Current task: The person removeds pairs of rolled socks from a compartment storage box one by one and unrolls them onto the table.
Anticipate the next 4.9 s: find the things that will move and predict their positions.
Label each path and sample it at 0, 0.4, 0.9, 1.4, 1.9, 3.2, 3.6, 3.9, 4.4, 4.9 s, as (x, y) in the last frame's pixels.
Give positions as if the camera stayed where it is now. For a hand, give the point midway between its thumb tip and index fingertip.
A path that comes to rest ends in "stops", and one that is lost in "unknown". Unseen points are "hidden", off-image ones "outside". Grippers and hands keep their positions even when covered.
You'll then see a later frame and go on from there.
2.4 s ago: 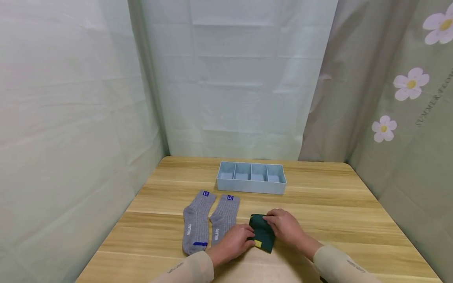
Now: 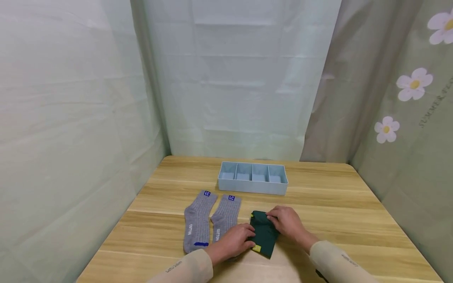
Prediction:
right hand: (259, 217) (261, 217) (259, 213) (258, 211) (258, 212) (262, 209) (261, 205) (260, 206) (266, 202) (265, 204)

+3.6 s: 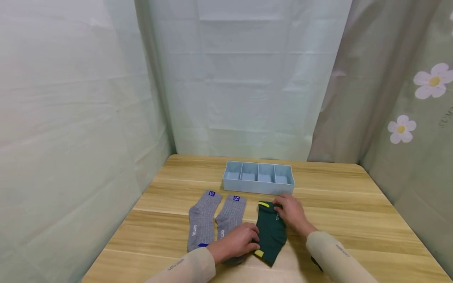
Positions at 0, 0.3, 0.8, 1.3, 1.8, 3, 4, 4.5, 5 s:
dark green sock with yellow marks: (271, 231) (272, 231) (273, 230) (273, 230) (273, 230) (273, 230) (278, 232) stops
dark green sock with yellow marks: (271, 233) (272, 233) (273, 232) (273, 232) (273, 231) (273, 231) (278, 234) stops
right hand: (267, 207) (266, 207) (272, 204) (271, 205) (277, 201) (269, 206) (280, 212) (284, 214) (289, 217)

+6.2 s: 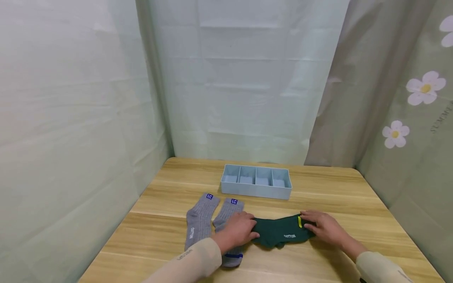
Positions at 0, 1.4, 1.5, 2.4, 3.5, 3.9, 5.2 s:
dark green sock with yellow marks: (280, 231) (279, 226) (278, 227) (277, 227) (272, 229) (271, 232) (266, 235)
dark green sock with yellow marks: (280, 233) (279, 229) (278, 229) (277, 230) (272, 232) (271, 234) (266, 237)
left hand: (249, 231) (249, 218) (248, 217) (257, 223) (255, 221) (256, 221) (253, 226)
right hand: (296, 222) (299, 236) (299, 238) (286, 240) (280, 250) (274, 255) (261, 241)

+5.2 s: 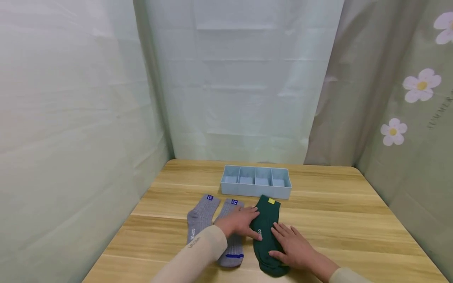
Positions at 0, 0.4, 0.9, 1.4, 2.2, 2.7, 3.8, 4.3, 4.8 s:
dark green sock with yellow marks: (267, 234) (266, 234) (267, 234) (267, 234) (267, 234) (267, 234) (267, 233) (270, 233) (277, 233)
left hand: (253, 225) (253, 227) (249, 220) (243, 220) (244, 225) (244, 225) stops
right hand: (262, 241) (261, 242) (271, 226) (276, 219) (271, 225) (270, 224) (268, 223) (273, 223) (280, 224)

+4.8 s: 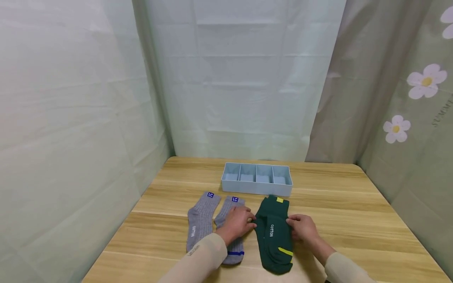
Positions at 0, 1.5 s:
dark green sock with yellow marks: (278, 231) (301, 237)
right hand: (281, 221) (285, 237)

